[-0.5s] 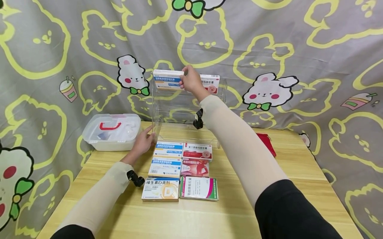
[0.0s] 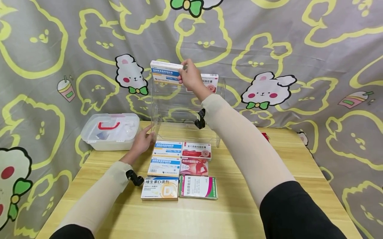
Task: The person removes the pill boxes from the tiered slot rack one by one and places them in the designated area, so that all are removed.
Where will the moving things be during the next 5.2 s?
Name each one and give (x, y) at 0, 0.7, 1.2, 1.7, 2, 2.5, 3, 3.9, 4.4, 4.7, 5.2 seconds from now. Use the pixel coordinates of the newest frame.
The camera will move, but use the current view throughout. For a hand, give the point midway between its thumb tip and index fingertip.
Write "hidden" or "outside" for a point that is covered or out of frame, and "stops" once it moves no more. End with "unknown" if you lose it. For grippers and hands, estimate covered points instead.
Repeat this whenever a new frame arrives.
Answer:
blue and white pill box: (167, 72) (172, 73) (177, 88) (185, 113) (186, 132) (184, 167) (175, 201) (200, 186) (227, 162) (229, 158) (228, 164)
right hand: (180, 66) (186, 66) (192, 81) (200, 106) (202, 123) (198, 156) (189, 187) (213, 173) (239, 153) (242, 151) (239, 156)

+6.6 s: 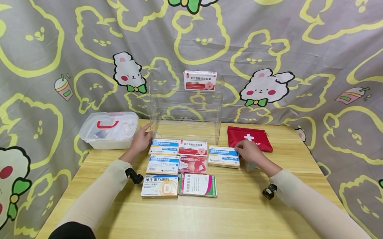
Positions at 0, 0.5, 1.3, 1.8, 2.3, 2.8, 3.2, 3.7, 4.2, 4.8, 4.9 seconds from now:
red and white pill box: (200, 80) (200, 80) (200, 80) (200, 80) (200, 80) (200, 80) (200, 80) (200, 80) (200, 80) (203, 72) (204, 70)
right hand: (235, 150) (234, 148) (234, 151) (234, 148) (231, 129) (228, 93) (222, 75) (216, 71) (216, 72) (219, 64) (220, 61)

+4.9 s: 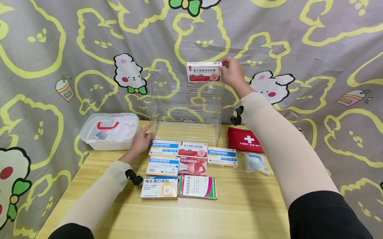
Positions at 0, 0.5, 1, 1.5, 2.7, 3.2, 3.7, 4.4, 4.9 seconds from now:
red and white pill box: (204, 72) (206, 70) (211, 93) (223, 135) (238, 190) (234, 191) stops
right hand: (221, 63) (225, 61) (230, 84) (241, 124) (252, 184) (248, 187) (246, 187) (246, 187) (248, 181)

